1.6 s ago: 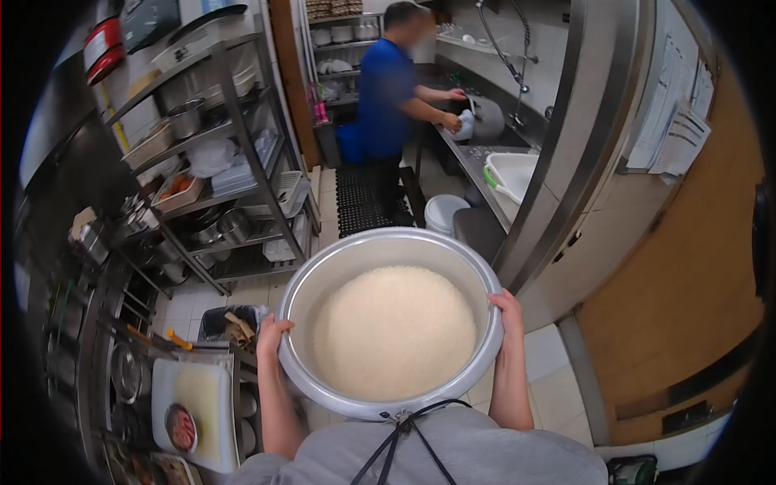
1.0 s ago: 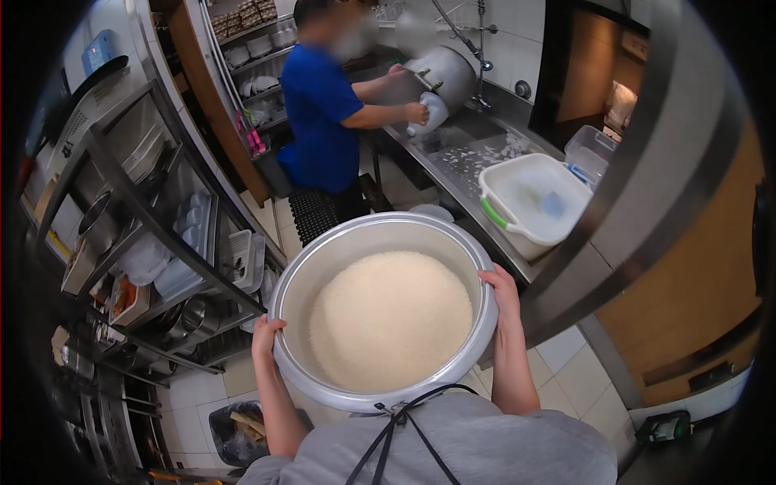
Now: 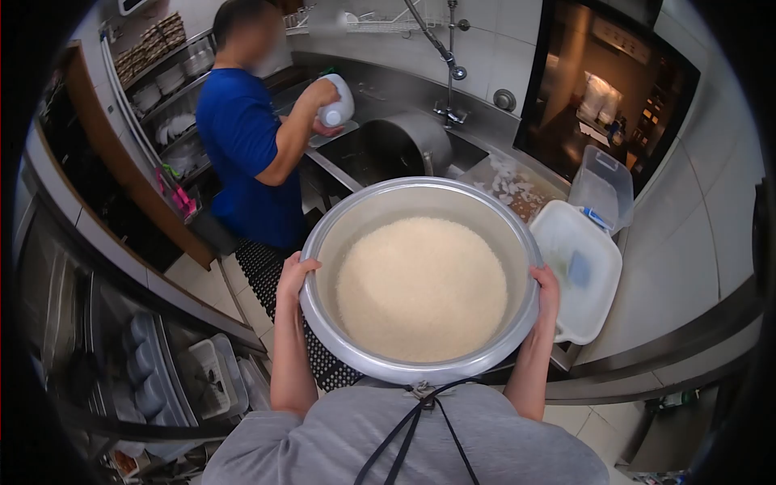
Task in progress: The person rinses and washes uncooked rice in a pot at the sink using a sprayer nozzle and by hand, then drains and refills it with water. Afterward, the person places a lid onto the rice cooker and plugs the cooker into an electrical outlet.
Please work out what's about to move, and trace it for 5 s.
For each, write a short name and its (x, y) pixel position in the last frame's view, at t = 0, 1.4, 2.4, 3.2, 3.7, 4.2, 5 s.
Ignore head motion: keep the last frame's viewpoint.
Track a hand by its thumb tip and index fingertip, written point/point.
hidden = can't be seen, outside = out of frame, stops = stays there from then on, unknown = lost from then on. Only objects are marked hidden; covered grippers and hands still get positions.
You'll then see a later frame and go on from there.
large metal pot of rice: (421, 280) (451, 216) stops
left hand: (316, 263)/(316, 258) (387, 159)/(390, 162) stops
right hand: (534, 267)/(529, 256) (523, 234)/(532, 234) (522, 234)/(521, 233) stops

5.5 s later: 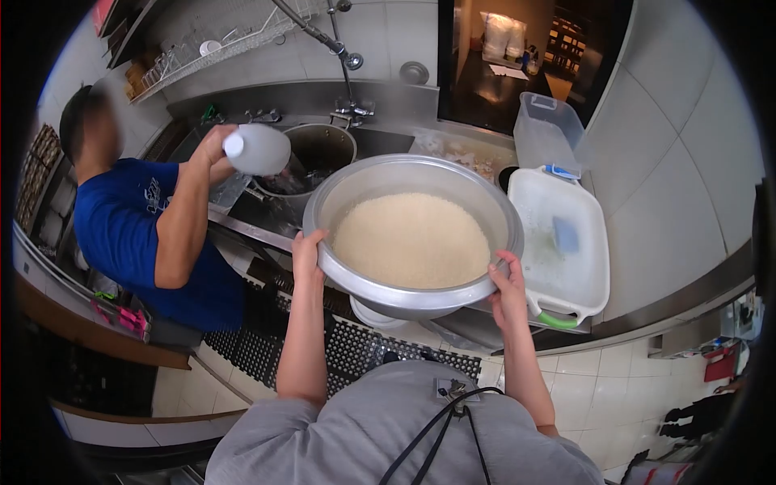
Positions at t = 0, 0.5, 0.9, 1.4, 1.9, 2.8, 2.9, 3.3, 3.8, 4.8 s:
large metal pot of rice: (412, 234) (419, 198) stops
sprayer nozzle on metal hose: (342, 52) (342, 52) (342, 52) (342, 52) (347, 29) (453, 137) (458, 135) (454, 118) (453, 112) (400, 119)
left hand: (323, 228)/(320, 222) (343, 198)/(339, 194) (333, 195)/(307, 193) (324, 29)/(298, 41) (336, 8)/(333, 12) (390, 91)/(390, 84) (377, 103)/(377, 97) (375, 112)/(376, 107) (371, 137)/(376, 124) (400, 61)/(414, 55)
right hand: (492, 265)/(497, 252) (480, 221)/(485, 214) (475, 243)/(478, 232) (502, 225)/(505, 211) (482, 228)/(488, 219) (428, 108)/(442, 105) (431, 106)/(445, 102) (437, 103)/(451, 96) (446, 101)/(456, 94) (416, 118)/(430, 104)

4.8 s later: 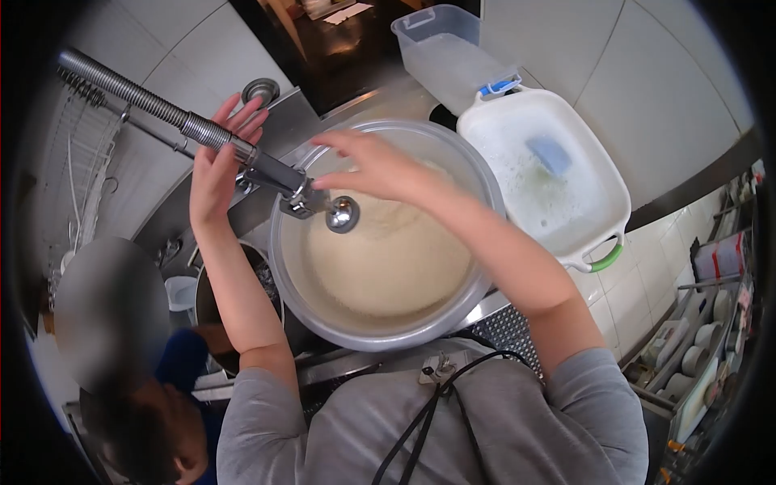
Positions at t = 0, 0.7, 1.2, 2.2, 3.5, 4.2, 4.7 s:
sprayer nozzle on metal hose: (297, 192) (300, 146) (287, 214) (341, 225) (305, 150) (321, 257) (317, 158)
left hand: (229, 139)/(241, 96) (262, 75)/(254, 79) (289, 194)/(242, 168) (331, 202)/(314, 185) (301, 125)/(283, 127) (308, 231)/(295, 210) (308, 132)/(292, 133)
right hand: (322, 187)/(319, 144) (464, 245)/(467, 244) (468, 246)/(470, 245) stops

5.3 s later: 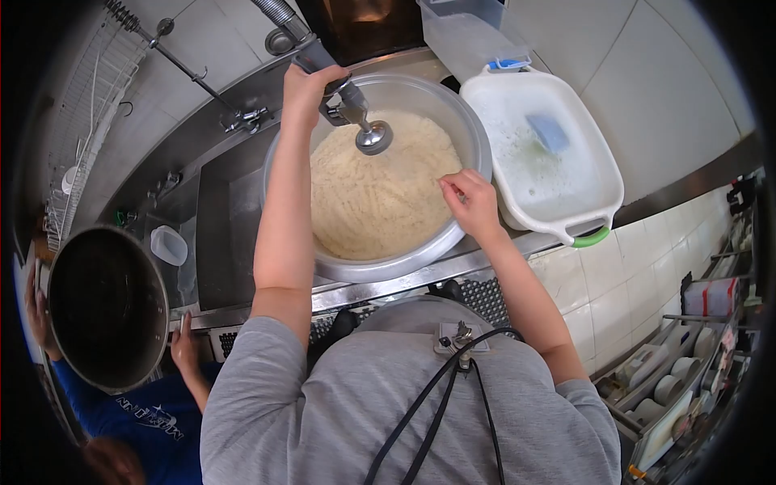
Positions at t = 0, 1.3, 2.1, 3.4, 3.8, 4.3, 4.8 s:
sprayer nozzle on metal hose: (347, 99) (265, 137) stops
left hand: (341, 68)/(335, 66) (277, 188)/(263, 180) stops
right hand: (447, 185)/(447, 184) (329, 167)/(320, 144) (330, 197)/(348, 188) (364, 215)/(361, 189) (377, 121)/(386, 121) (327, 170)/(339, 162) (369, 257)/(380, 242)

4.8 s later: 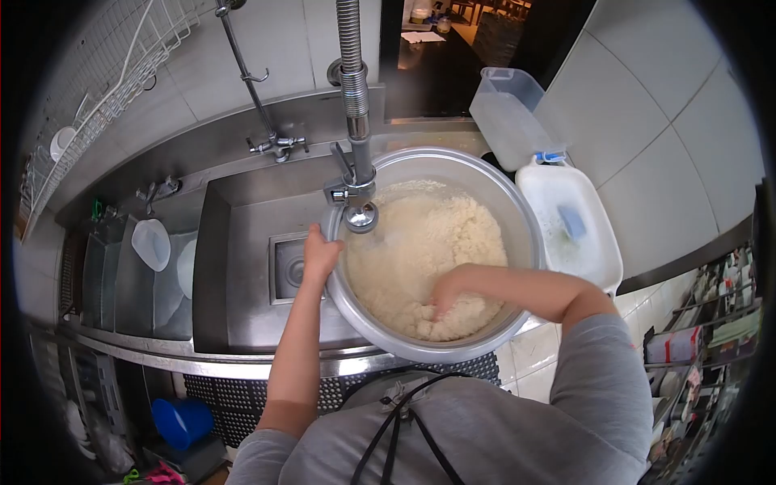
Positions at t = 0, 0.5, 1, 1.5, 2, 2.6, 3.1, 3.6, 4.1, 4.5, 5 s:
right hand: (434, 323)/(435, 308) (412, 239)/(418, 214) (438, 196)/(443, 194) (420, 194)/(419, 189) (366, 245)/(368, 236) (490, 313)/(443, 298) (409, 282)/(394, 248) (464, 248)/(472, 226) (408, 304)/(408, 307) (397, 238)/(403, 232) (447, 284)/(450, 290)

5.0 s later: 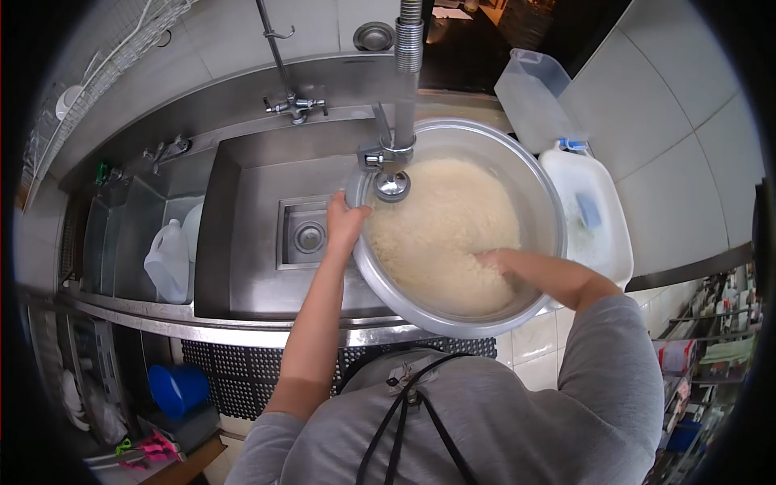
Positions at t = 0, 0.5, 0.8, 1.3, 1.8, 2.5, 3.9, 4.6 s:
right hand: (464, 260)/(466, 266) (388, 237)/(383, 220) (439, 196)/(450, 178) (407, 278)/(399, 256) (461, 197)/(470, 180) (404, 248)/(398, 230) (454, 214)/(459, 192) (396, 228)/(394, 202)

